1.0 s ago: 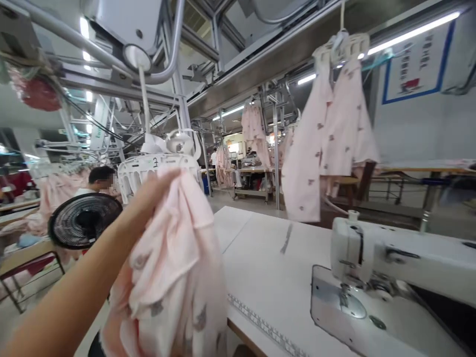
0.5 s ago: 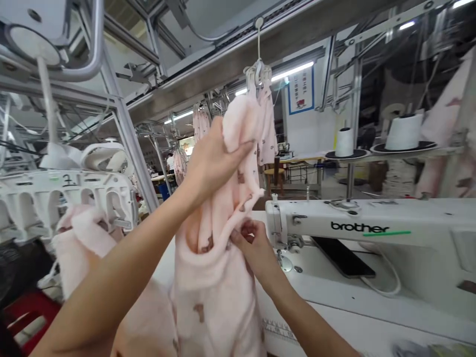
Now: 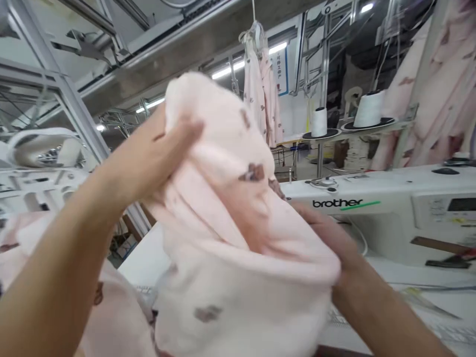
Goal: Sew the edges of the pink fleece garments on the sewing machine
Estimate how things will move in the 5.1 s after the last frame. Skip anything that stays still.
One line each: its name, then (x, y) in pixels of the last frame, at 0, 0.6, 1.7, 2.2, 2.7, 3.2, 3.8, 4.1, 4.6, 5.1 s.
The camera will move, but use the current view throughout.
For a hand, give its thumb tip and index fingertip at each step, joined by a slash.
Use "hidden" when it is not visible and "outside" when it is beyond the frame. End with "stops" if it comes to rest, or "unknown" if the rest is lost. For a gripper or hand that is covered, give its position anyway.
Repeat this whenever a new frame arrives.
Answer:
pink fleece garment with bear print: (234, 233) (265, 322) (270, 313) (267, 300) (268, 303) (271, 312) (280, 316) (278, 320) stops
left hand: (204, 130)/(188, 122) (284, 291)/(275, 303) (265, 281)/(273, 286) (268, 263)/(272, 257) (272, 258)/(261, 260) (265, 245)/(265, 248) (265, 242)/(267, 245) (263, 242)/(266, 244) (262, 241)/(265, 242) (260, 237)/(262, 238)
right hand: (261, 214)/(248, 215) (289, 286)/(286, 302) (271, 274)/(272, 283) (275, 264)/(272, 275) (273, 257)/(274, 268) (275, 246)/(276, 251) (277, 243)/(278, 244) stops

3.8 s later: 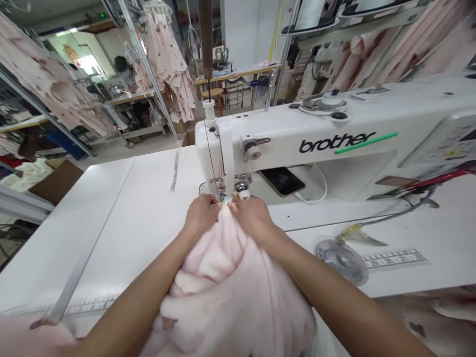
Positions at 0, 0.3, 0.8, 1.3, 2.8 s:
pink fleece garment with bear print: (232, 288) (230, 291) (231, 292) (230, 290) (228, 267)
left hand: (217, 205)/(220, 208) (216, 206)/(219, 207) (214, 203)/(218, 204) (212, 200)/(214, 200) (211, 201)/(214, 204)
right hand: (232, 202)/(232, 202) (233, 202)/(233, 201) (231, 199)/(234, 200) (230, 198)/(234, 199) (239, 193)/(234, 197)

